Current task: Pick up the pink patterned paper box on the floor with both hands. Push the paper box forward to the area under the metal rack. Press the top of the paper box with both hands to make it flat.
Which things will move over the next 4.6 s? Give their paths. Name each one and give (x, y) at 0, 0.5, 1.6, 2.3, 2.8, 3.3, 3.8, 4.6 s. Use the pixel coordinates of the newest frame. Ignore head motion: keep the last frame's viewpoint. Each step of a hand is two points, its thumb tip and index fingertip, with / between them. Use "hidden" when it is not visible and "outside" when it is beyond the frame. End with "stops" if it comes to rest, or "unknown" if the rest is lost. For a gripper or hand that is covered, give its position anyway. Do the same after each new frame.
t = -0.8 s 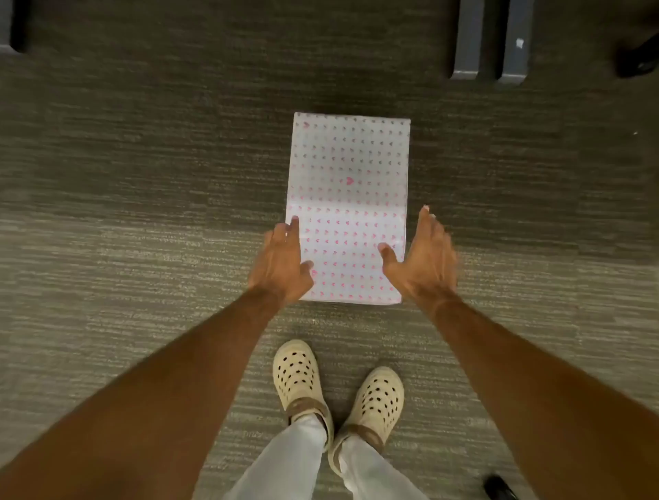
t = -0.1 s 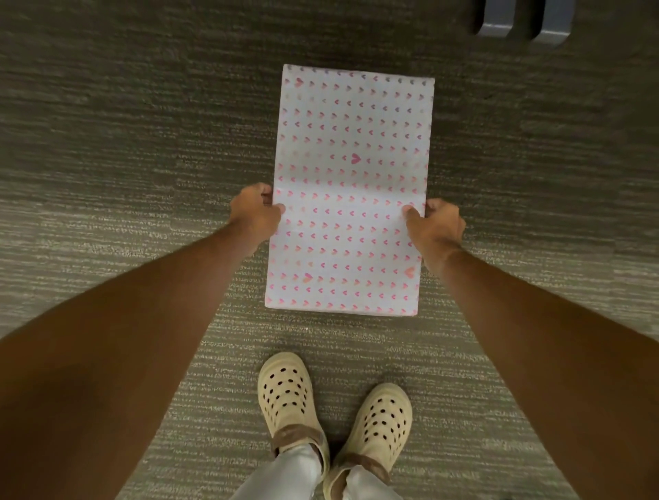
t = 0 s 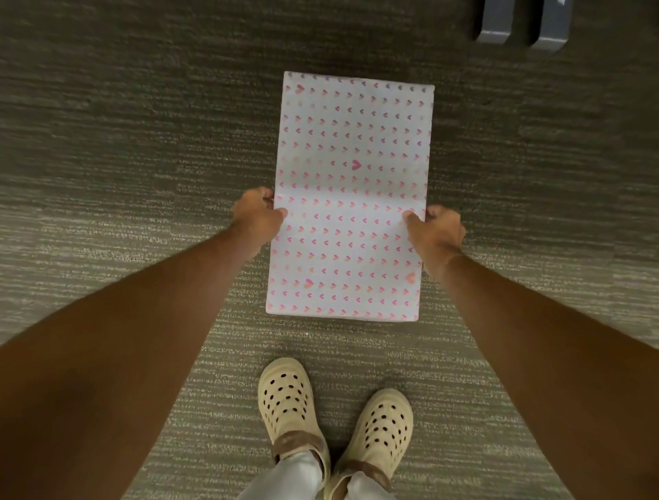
white paper box with pink hearts: (351, 197) (350, 203) outside outside outside outside stops
left hand: (283, 208)/(274, 196) (282, 214)/(275, 202) outside outside outside outside outside outside
right hand: (409, 209)/(412, 213) (408, 216)/(415, 218) outside/(470, 2) outside outside outside outside outside

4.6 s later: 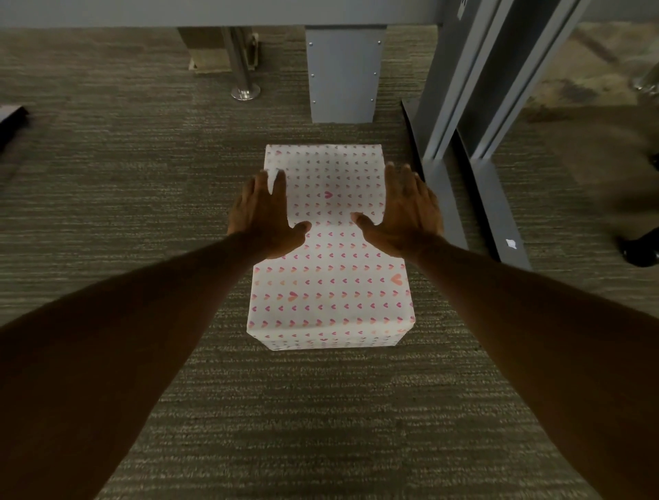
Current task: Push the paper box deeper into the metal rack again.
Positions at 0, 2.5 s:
white paper box with pink hearts: (328, 245) (393, 208)
left hand: (307, 224)/(280, 173) (357, 201)/(331, 171)
right hand: (354, 214)/(389, 162) (421, 208)/(459, 179)

